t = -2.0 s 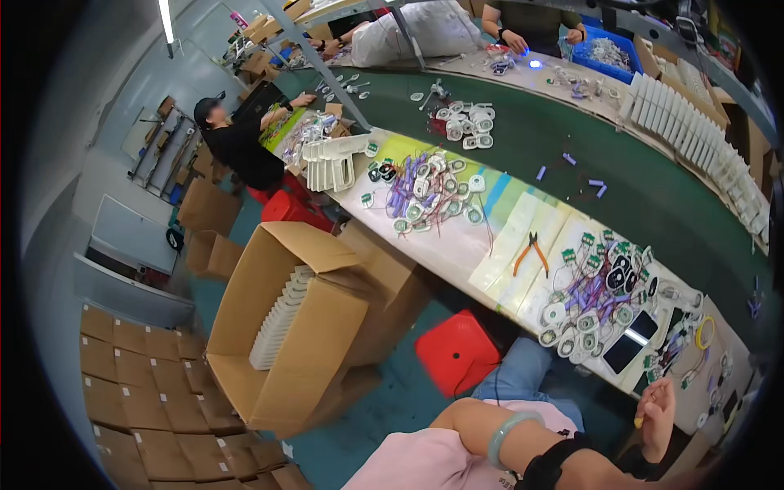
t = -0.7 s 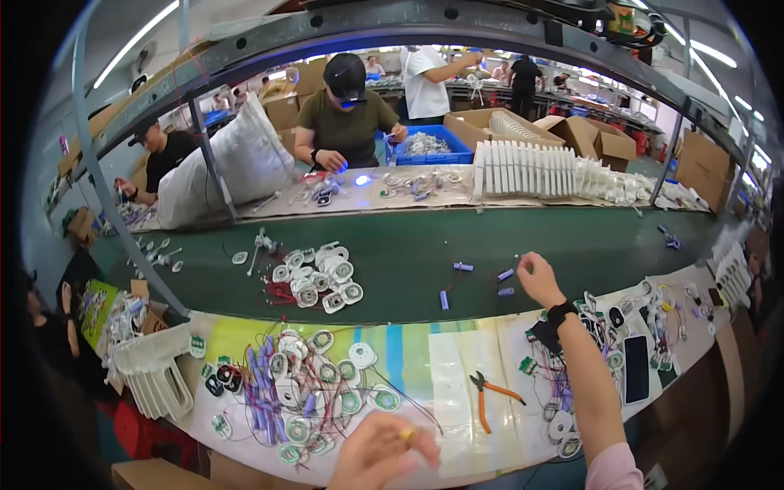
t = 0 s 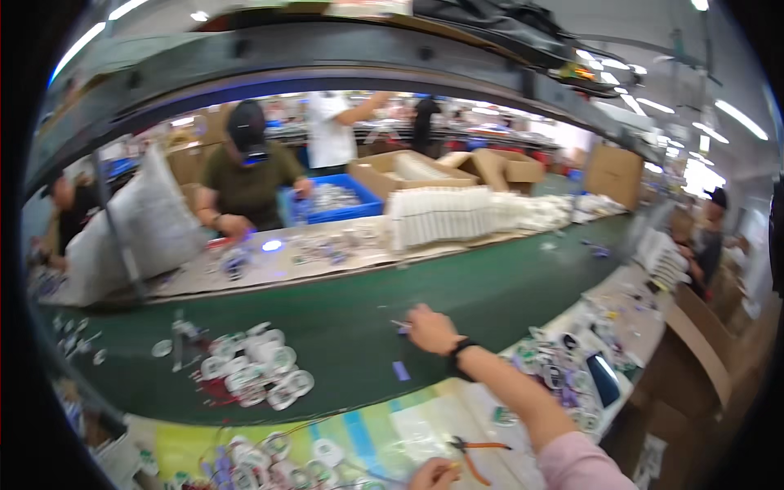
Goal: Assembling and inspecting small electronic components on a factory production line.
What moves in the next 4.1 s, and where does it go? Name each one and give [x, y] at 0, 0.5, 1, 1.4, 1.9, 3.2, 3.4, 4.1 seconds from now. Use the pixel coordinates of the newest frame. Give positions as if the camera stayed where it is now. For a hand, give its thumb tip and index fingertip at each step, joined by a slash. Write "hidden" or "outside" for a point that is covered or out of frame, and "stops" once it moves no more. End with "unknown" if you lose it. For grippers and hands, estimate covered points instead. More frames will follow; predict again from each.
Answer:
left hand: [455, 469]/[456, 467] [450, 465]/[453, 466] [373, 453]/[372, 448] [376, 457]/[373, 449] [423, 480]/[420, 472] [406, 468]/[409, 458] [400, 468]/[403, 456] [387, 465]/[390, 458]
right hand: [412, 328]/[415, 325] [398, 332]/[406, 329] [400, 452]/[411, 446] [416, 470]/[420, 476] [422, 450]/[414, 455] [417, 473]/[406, 452] [409, 471]/[396, 448] [354, 411]/[367, 417]

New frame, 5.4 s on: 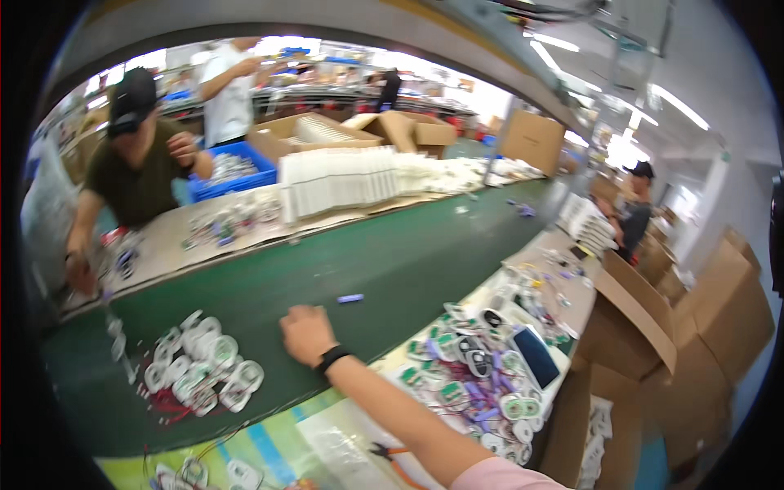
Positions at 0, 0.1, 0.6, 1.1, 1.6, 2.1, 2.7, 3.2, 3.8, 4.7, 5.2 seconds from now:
purple battery with wire lead: [350, 298] [350, 298] [331, 318] [314, 337] outside outside hidden hidden hidden hidden hidden
left hand: outside outside [321, 489]/[334, 489] [301, 480]/[309, 468] [319, 486]/[331, 481] outside unknown
right hand: [290, 333]/[292, 327] [311, 323]/[312, 314] [359, 303]/[362, 291] [313, 333]/[317, 332] outside outside outside outside/[379, 468] unknown

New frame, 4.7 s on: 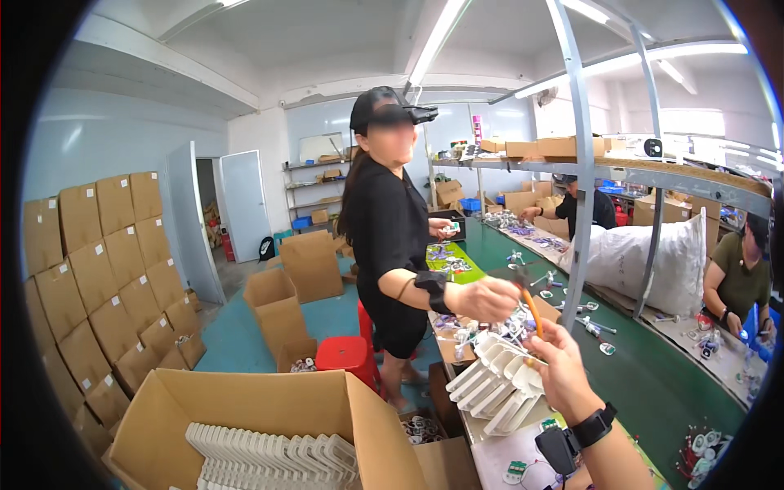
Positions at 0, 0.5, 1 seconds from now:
left hand: [564, 396]/[573, 388] [607, 451]/[608, 451] [628, 443]/[631, 441]
right hand: [536, 339]/[534, 323] outside/[622, 486] unknown

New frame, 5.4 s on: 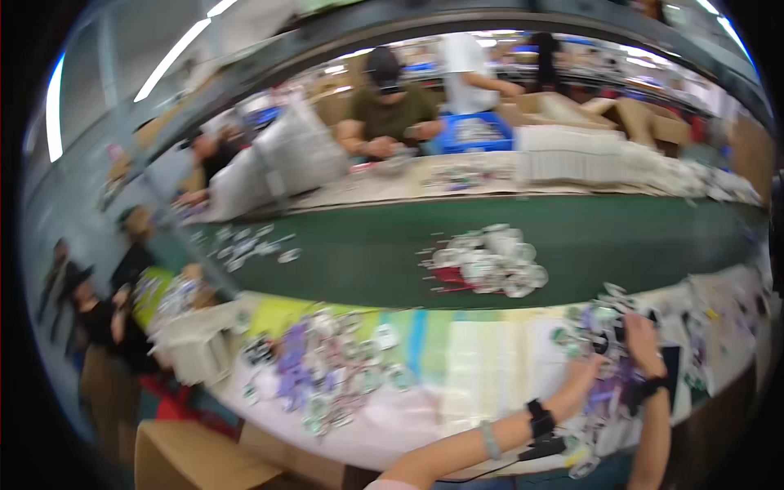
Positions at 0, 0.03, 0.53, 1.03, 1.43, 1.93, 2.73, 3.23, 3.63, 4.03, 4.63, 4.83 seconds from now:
white housing with green circuit board: hidden hidden hidden hidden hidden [207, 327] [238, 338] [418, 368] [460, 344] [460, 351] [418, 355] [424, 351]
purple battery with wire lead: hidden hidden hidden hidden hidden [246, 338] hidden hidden hidden [474, 393] [474, 380] [481, 369]
left hand: [598, 364]/[599, 374] [599, 364]/[599, 374] [346, 339]/[348, 333] [281, 342]/[274, 343] [223, 322]/[227, 326] [195, 317]/[200, 316] [217, 311]/[242, 317] [406, 329]/[445, 345] [456, 352]/[453, 344] [461, 358]/[457, 355] [414, 341]/[428, 338] [423, 338]/[433, 333]
right hand: [631, 319]/[631, 325] [632, 318]/[632, 327] [458, 435]/[454, 418] [433, 385]/[433, 376] [434, 386]/[435, 381] [434, 383]/[435, 381] [432, 382]/[434, 379] [424, 360]/[423, 347] [494, 330]/[483, 336] [472, 344]/[471, 343] [488, 319]/[477, 321] [491, 311]/[480, 310]

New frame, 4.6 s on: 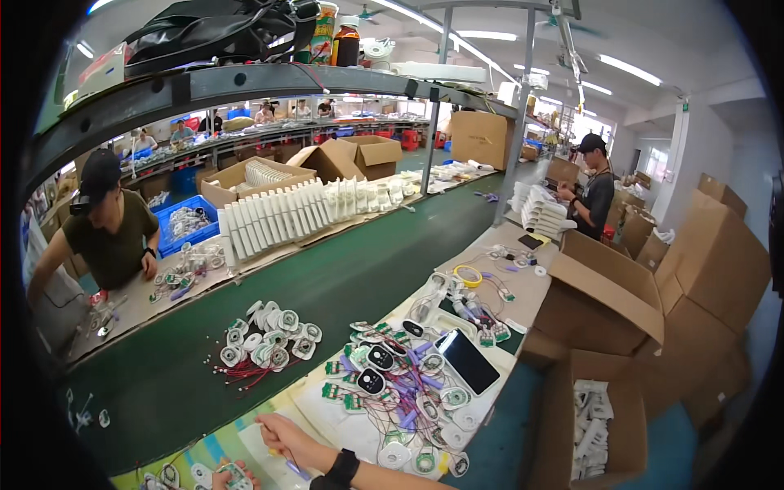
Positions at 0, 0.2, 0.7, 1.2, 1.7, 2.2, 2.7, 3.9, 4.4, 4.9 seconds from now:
white housing with green circuit board: [238, 479] [238, 474] [256, 468] [280, 470] [278, 466] [252, 475] [228, 460] [253, 456] [248, 454] [243, 452]
purple battery with wire lead: [298, 470] [293, 460] hidden hidden hidden hidden [299, 484] [291, 484] [293, 486] [278, 466]
left hand: [224, 470]/[232, 461] [227, 463]/[231, 454] [241, 467]/[236, 458] [284, 478]/[279, 462] [278, 476]/[268, 458] [224, 464]/[245, 458] [218, 463]/[225, 456] [252, 468]/[243, 450] [265, 472]/[256, 462] [260, 468]/[252, 458]
right hand: [262, 416]/[255, 423] [257, 408]/[249, 413] [268, 458]/[266, 458] [278, 447]/[278, 453] [278, 445]/[277, 452] [272, 474]/[274, 478] [288, 417]/[276, 435] [272, 467]/[271, 462] [274, 466]/[277, 466] [270, 462]/[263, 457]

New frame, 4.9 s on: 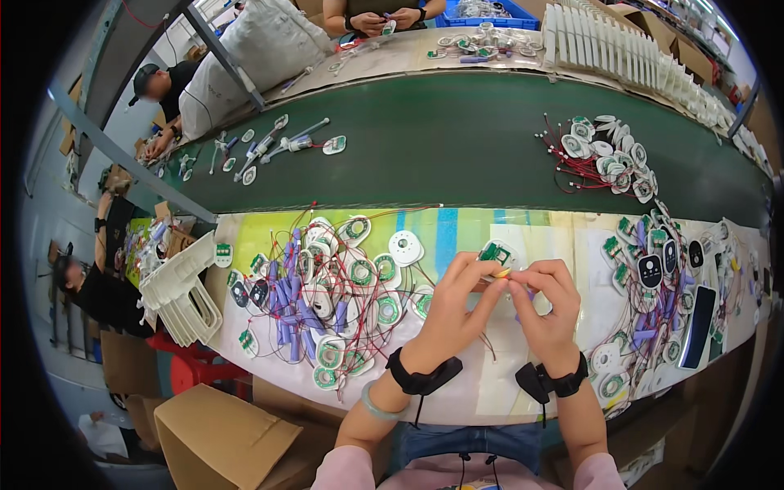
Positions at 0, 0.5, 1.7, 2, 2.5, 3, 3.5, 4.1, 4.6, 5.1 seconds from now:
white housing with green circuit board: [497, 257] [507, 282] [466, 298] [476, 299] [479, 300] [480, 300] [482, 301] [477, 291] [494, 295] [492, 294]
purple battery with wire lead: [527, 298] [531, 305] [485, 358] [489, 359] hidden hidden hidden hidden [503, 352] [498, 354]
left hand: [501, 287]/[502, 270] [488, 277]/[501, 267] [457, 262]/[467, 274] [471, 268]/[478, 278] [477, 273]/[487, 279] [474, 274]/[486, 279] [477, 272]/[500, 272] [467, 266]/[490, 263] [497, 269]/[511, 270] [500, 265]/[508, 271]
right hand: [520, 287]/[520, 278] [515, 296]/[520, 288] [479, 317]/[478, 310] [483, 317]/[488, 311] [490, 315]/[499, 306] [486, 318]/[507, 308] [492, 314]/[511, 313] [486, 308]/[502, 309] [507, 307]/[511, 304] [500, 311]/[496, 309]

